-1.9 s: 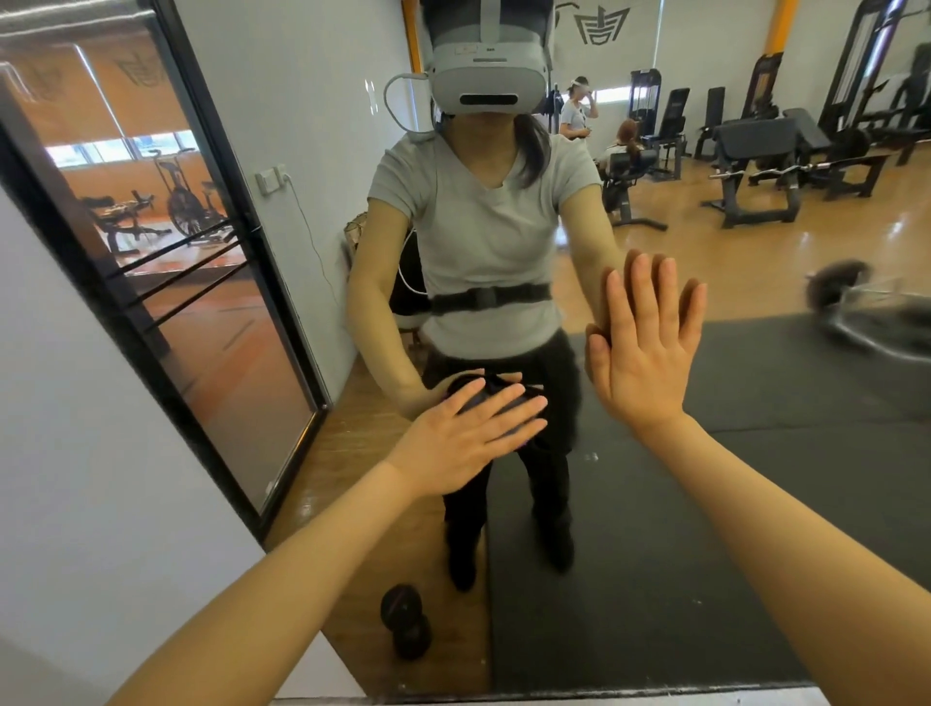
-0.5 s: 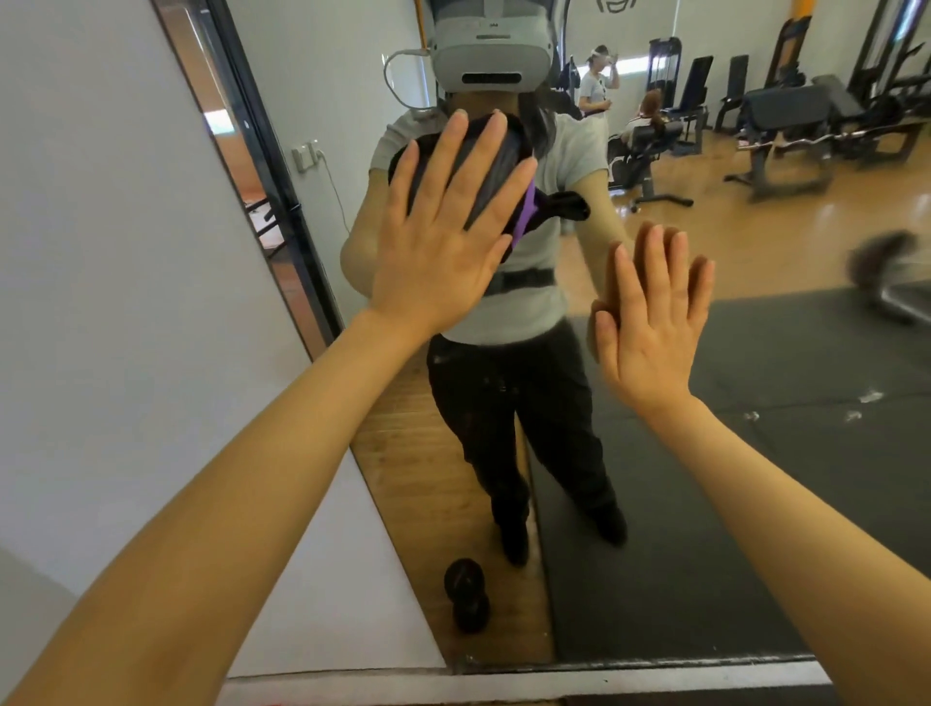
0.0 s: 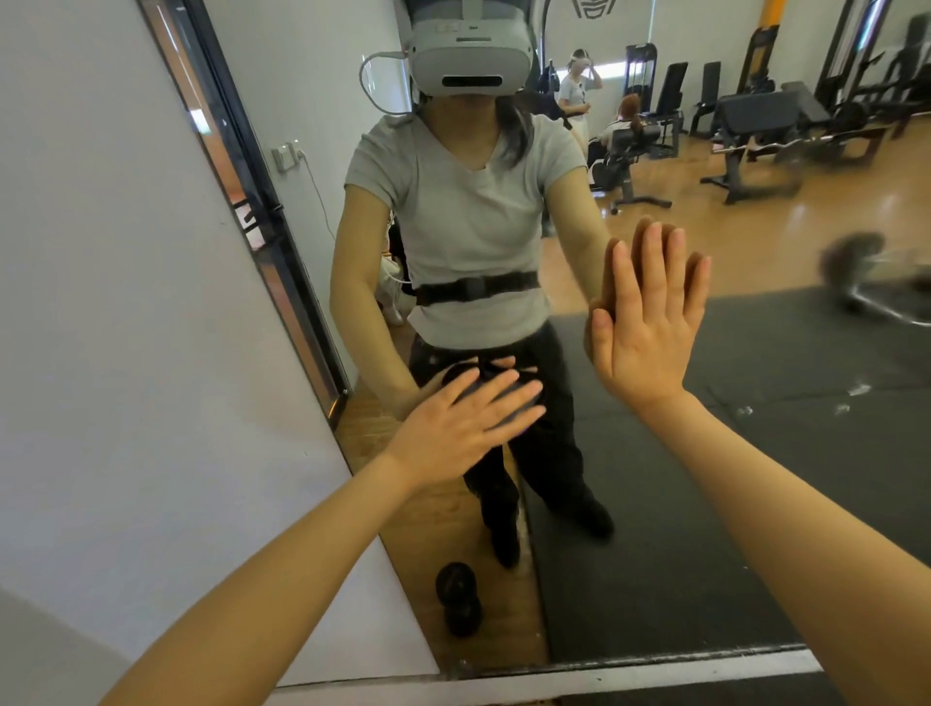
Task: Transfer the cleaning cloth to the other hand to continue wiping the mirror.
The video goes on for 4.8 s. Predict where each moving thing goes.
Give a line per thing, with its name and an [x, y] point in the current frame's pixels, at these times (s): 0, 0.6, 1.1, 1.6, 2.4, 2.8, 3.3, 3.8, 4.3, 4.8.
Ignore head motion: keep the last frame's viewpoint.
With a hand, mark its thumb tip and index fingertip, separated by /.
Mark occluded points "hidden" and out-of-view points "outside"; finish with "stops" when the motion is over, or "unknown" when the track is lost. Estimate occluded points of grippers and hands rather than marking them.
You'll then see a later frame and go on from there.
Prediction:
dark grey and purple cleaning cloth: [487, 390] [385, 233] [435, 405] [328, 270] [475, 368] [366, 391] [452, 403] [389, 291] [429, 402] [428, 406]
left hand: [486, 417]/[536, 393] [424, 265]/[428, 196] [430, 428]/[476, 404] [374, 299]/[366, 236] [483, 396]/[525, 361] [383, 419]/[409, 381] [455, 434]/[495, 401] [432, 328]/[437, 269] [447, 428]/[472, 391] [443, 430]/[472, 390]

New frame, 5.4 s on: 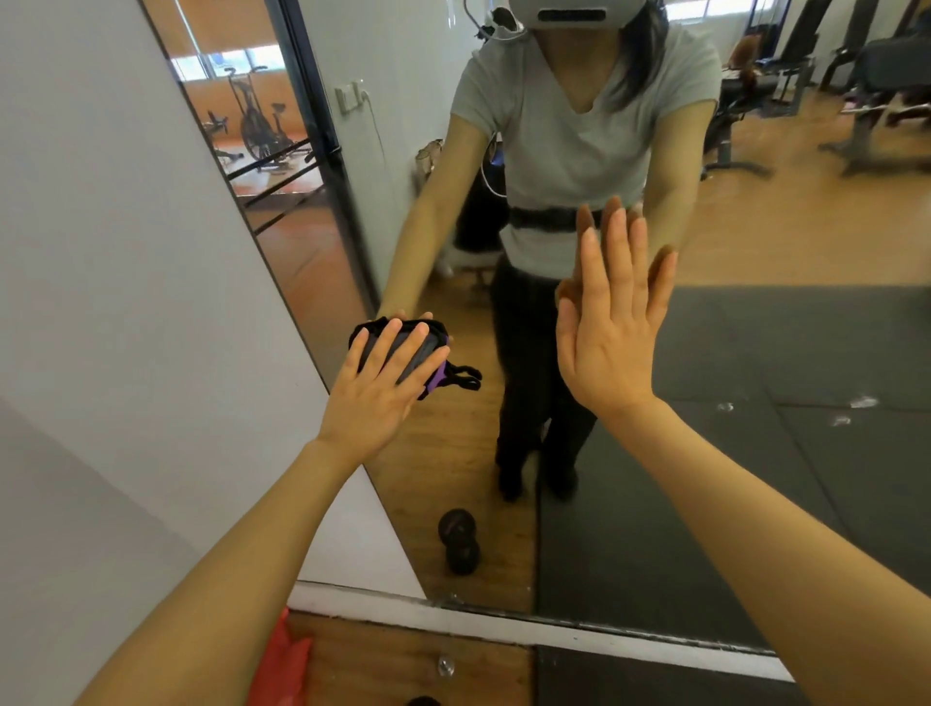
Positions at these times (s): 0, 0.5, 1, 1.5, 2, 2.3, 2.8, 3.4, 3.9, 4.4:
dark grey and purple cleaning cloth: [400, 354] [402, 352] [409, 354] [395, 368] [369, 359] [384, 404] [365, 390] [428, 414] [423, 354] [442, 357]
left hand: [416, 382]/[437, 337] [434, 377]/[442, 333] [429, 368]/[430, 329] [416, 385]/[414, 339] [392, 370]/[384, 328] [406, 411]/[401, 379] [389, 400]/[380, 361] [455, 426]/[461, 398] [458, 370]/[451, 323] [477, 371]/[468, 326]
right hand: [574, 287]/[602, 225] [559, 397]/[578, 351] [542, 393]/[562, 351] [539, 395]/[563, 347] [536, 396]/[561, 348] [535, 395]/[561, 349] [536, 401]/[562, 352] [536, 394]/[561, 351] stops

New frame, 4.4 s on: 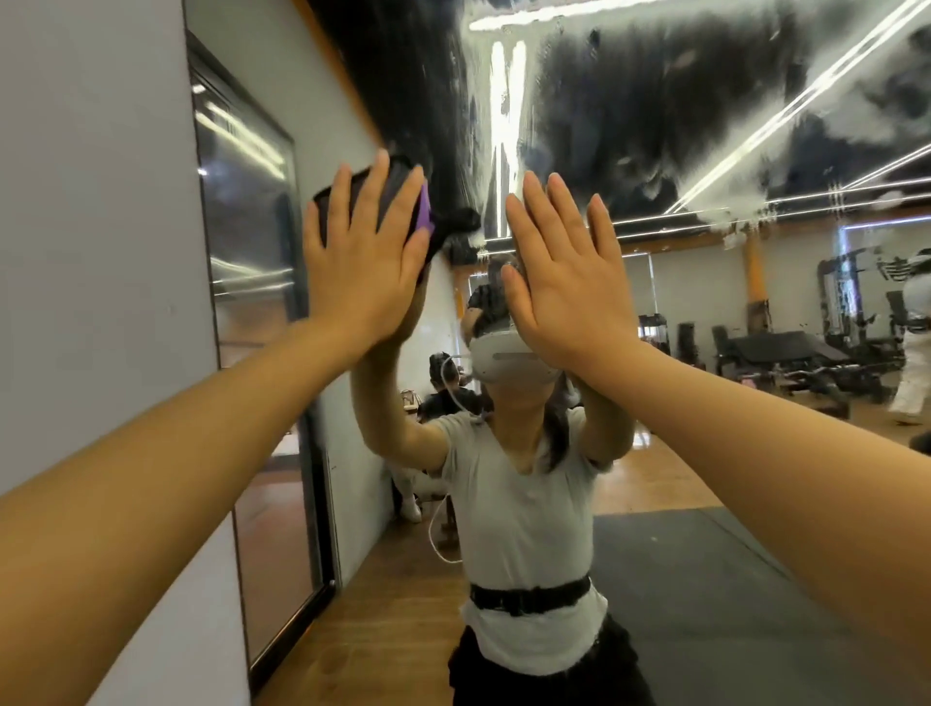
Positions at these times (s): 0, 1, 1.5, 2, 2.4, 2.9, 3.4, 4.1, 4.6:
dark grey and purple cleaning cloth: [375, 214] [436, 235] [456, 351] [455, 174] [484, 364] [497, 184] [519, 307] [542, 198] [582, 325]
left hand: [419, 228]/[408, 174] [478, 261]/[478, 203] [488, 383]/[500, 326] [490, 194]/[495, 135] [508, 403]/[543, 356] [531, 209]/[548, 151] [551, 353]/[568, 301] [574, 234]/[597, 188] [595, 382]/[631, 340]
right hand: [506, 259]/[518, 190] [626, 283]/[644, 215] [624, 286]/[641, 216] [624, 287]/[641, 216] [624, 288]/[641, 217] [627, 284]/[640, 217] [663, 284]/[676, 212] [709, 300]/[727, 231] [710, 302]/[727, 232]

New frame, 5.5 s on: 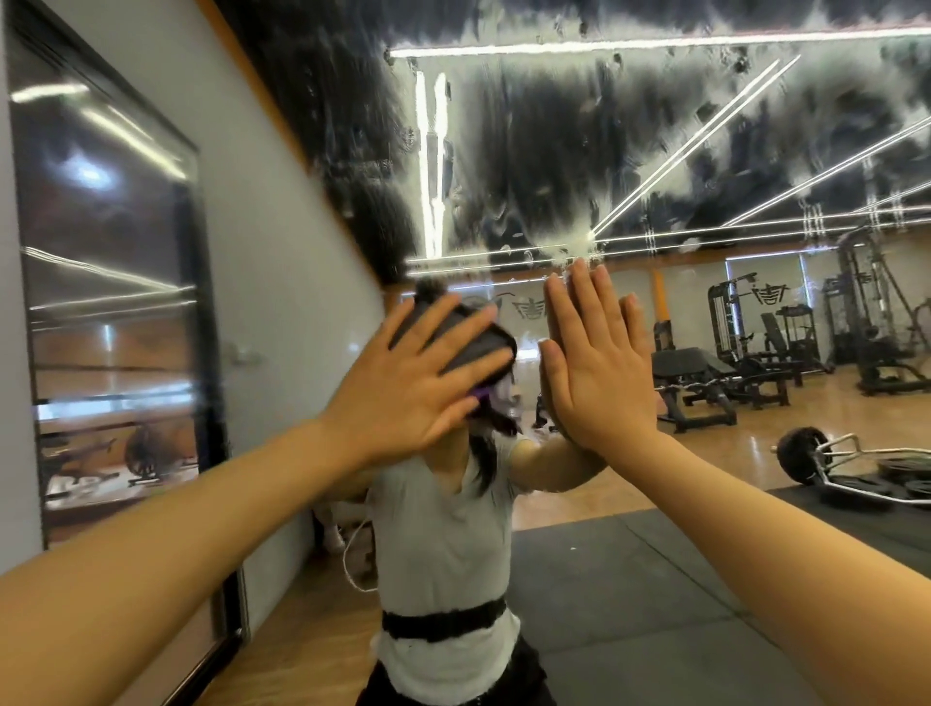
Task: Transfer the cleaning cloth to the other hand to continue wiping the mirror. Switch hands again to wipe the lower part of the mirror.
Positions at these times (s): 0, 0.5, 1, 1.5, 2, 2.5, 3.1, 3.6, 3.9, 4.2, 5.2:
dark grey and purple cleaning cloth: [451, 349] [442, 222] [519, 363] [502, 219] [531, 409] [542, 250] [536, 187] [557, 374] [557, 411] [534, 341] [522, 341]
left hand: [473, 394]/[498, 343] [461, 255]/[485, 213] [537, 416]/[566, 374] [535, 251]/[551, 215] [518, 447]/[573, 428] [560, 290]/[580, 261] [567, 208]/[589, 170] [559, 430]/[598, 395] [562, 455]/[571, 426] [511, 381]/[546, 345] [441, 364]/[443, 337]
right hand: [550, 335]/[563, 274] [549, 336]/[565, 274] [644, 351]/[672, 297] [644, 352]/[674, 295] [646, 350]/[675, 293] [646, 350]/[674, 294] [649, 351]/[674, 295] [649, 351]/[674, 295] [648, 351]/[673, 295] [642, 351]/[669, 295] [522, 383]/[527, 327]

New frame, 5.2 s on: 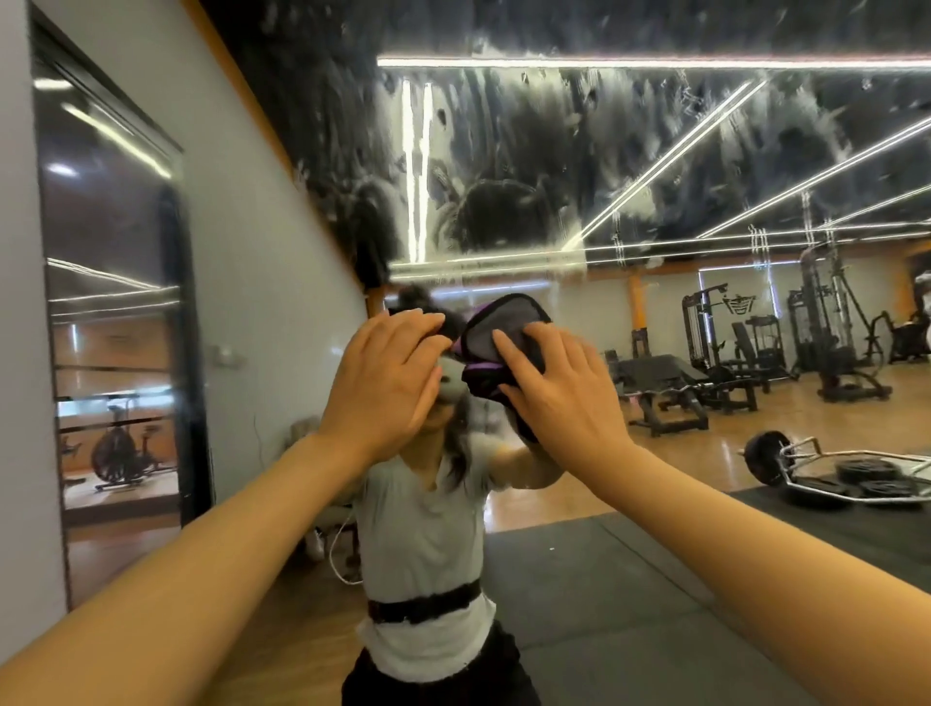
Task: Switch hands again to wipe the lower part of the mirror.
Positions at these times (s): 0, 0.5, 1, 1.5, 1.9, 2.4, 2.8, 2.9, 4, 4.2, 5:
dark grey and purple cleaning cloth: [509, 344] [582, 345] [579, 345] [583, 342] [638, 309] [690, 280] [690, 280] [690, 280] [610, 243] [615, 319] [628, 288]
left hand: [437, 362]/[438, 339] [496, 352]/[491, 303] [499, 351]/[497, 286] [498, 351]/[497, 294] [496, 350]/[494, 304] [529, 337]/[508, 300] [527, 335]/[505, 294] [539, 335]/[506, 300] [525, 353]/[509, 308] stops
right hand: [508, 381]/[514, 331] [567, 359]/[575, 315] [562, 354]/[573, 310] [569, 355]/[575, 312] [628, 327]/[618, 291] [681, 298]/[660, 265] [677, 299]/[658, 260] [677, 299]/[660, 257] [593, 272]/[582, 220] [594, 355]/[581, 298] [604, 320]/[600, 264]

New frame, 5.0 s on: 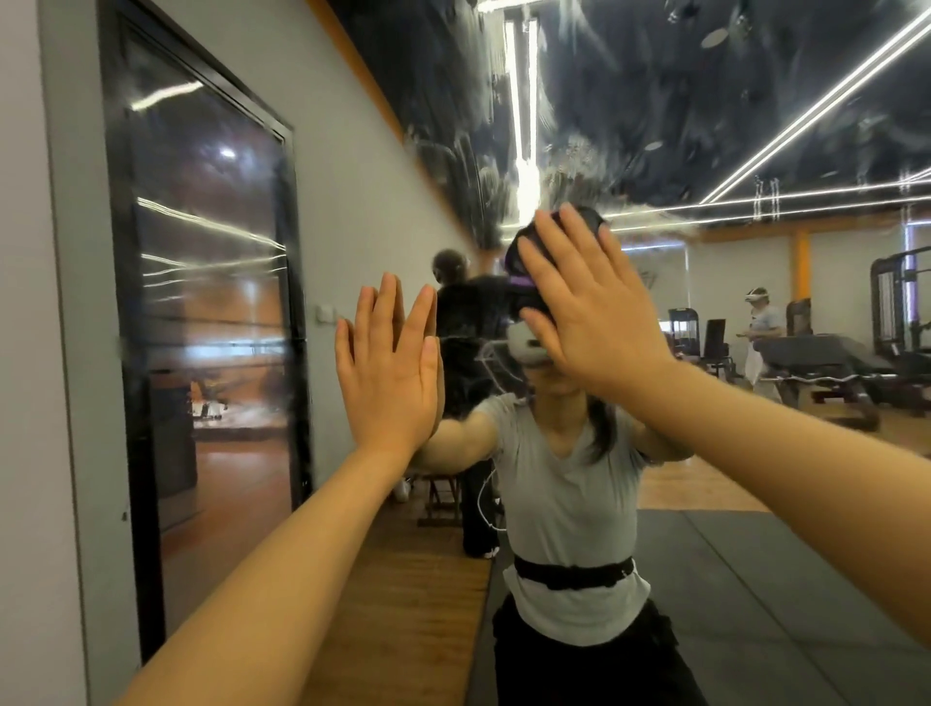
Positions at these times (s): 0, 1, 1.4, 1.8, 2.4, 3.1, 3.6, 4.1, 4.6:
dark grey and purple cleaning cloth: [560, 262] [629, 286] [587, 345] [523, 396] [651, 390] [702, 253] [730, 301] [755, 261] [767, 318]
left hand: [425, 334]/[418, 283] [422, 335]/[416, 287] [422, 336]/[418, 287] [421, 335]/[416, 286] [423, 335]/[417, 284] [425, 336]/[417, 288] [572, 295]/[555, 234] [598, 291]/[575, 230] [596, 290]/[573, 227]
right hand: [523, 300]/[529, 233] [593, 318]/[604, 247] [557, 383]/[549, 317] [504, 437]/[482, 376] [620, 428]/[609, 361] [659, 285]/[679, 214] [688, 334]/[701, 260] [709, 286]/[737, 215] [724, 346]/[742, 273]

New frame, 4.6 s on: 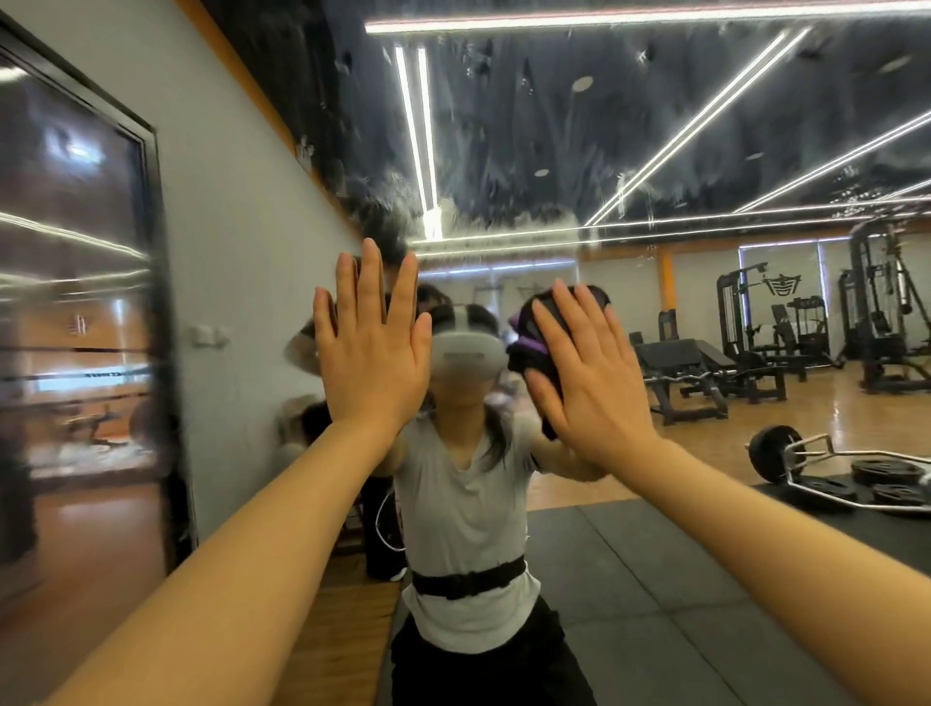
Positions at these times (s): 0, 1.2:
dark grey and purple cleaning cloth: [561, 336] [597, 229]
right hand: [530, 362]/[541, 297] [554, 247]/[581, 180]

